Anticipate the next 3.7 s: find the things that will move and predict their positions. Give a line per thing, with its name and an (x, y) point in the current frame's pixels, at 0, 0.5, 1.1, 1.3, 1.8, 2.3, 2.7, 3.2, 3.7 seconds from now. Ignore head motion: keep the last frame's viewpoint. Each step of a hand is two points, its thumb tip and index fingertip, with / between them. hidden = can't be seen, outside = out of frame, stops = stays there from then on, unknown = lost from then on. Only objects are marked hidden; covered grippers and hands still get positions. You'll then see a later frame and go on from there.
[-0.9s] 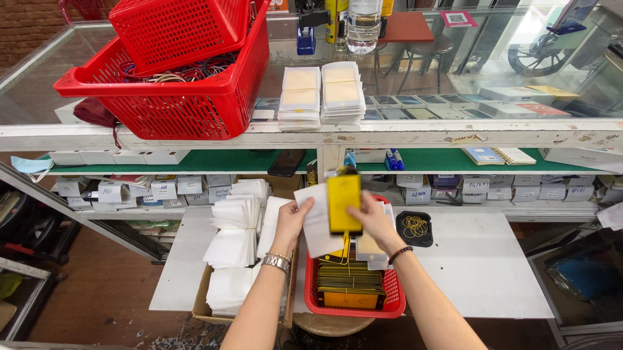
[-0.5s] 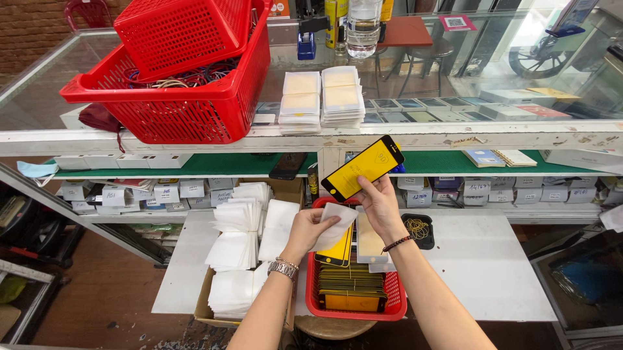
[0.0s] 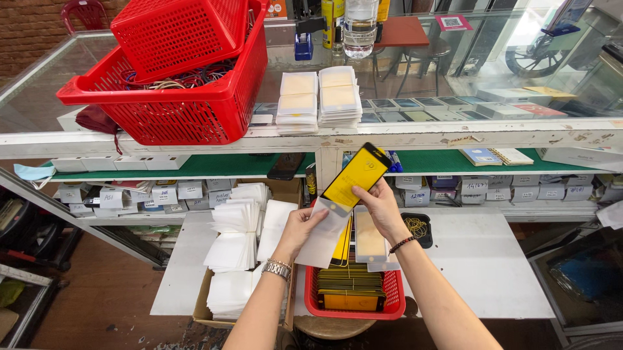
yellow screen protector with black border: (355, 178) (336, 233) (376, 235) (376, 235) (376, 235) (376, 235) (376, 235) (376, 235) hidden
translucent white sleeve: (323, 233) (336, 232) (376, 235) (376, 235) (376, 235) (376, 235) (376, 235) (376, 235) hidden
yellow screen protector with black border: (343, 242) (343, 242) (343, 242) (326, 227) (338, 186) (386, 160) (377, 170) (361, 196) (371, 232)
translucent white sleeve: (275, 228) (275, 228) (284, 226) (282, 226) (305, 216) (329, 224) (331, 228) (339, 238) (372, 232)
left hand: (327, 212)/(331, 215) (337, 202)/(339, 206) (283, 229)/(265, 215) (274, 225)/(264, 216) (298, 206)/(295, 203) (330, 212)/(330, 212) (334, 217)/(334, 219) (336, 220)/(340, 222) (331, 226)/(320, 227)
right hand: (355, 189)/(356, 175) (350, 214)/(345, 189) (333, 238)/(351, 215) (326, 242)/(352, 215) (344, 202)/(342, 186) (373, 175)/(376, 162) (371, 181)/(375, 170) (369, 180)/(371, 165) (375, 226)/(377, 202)

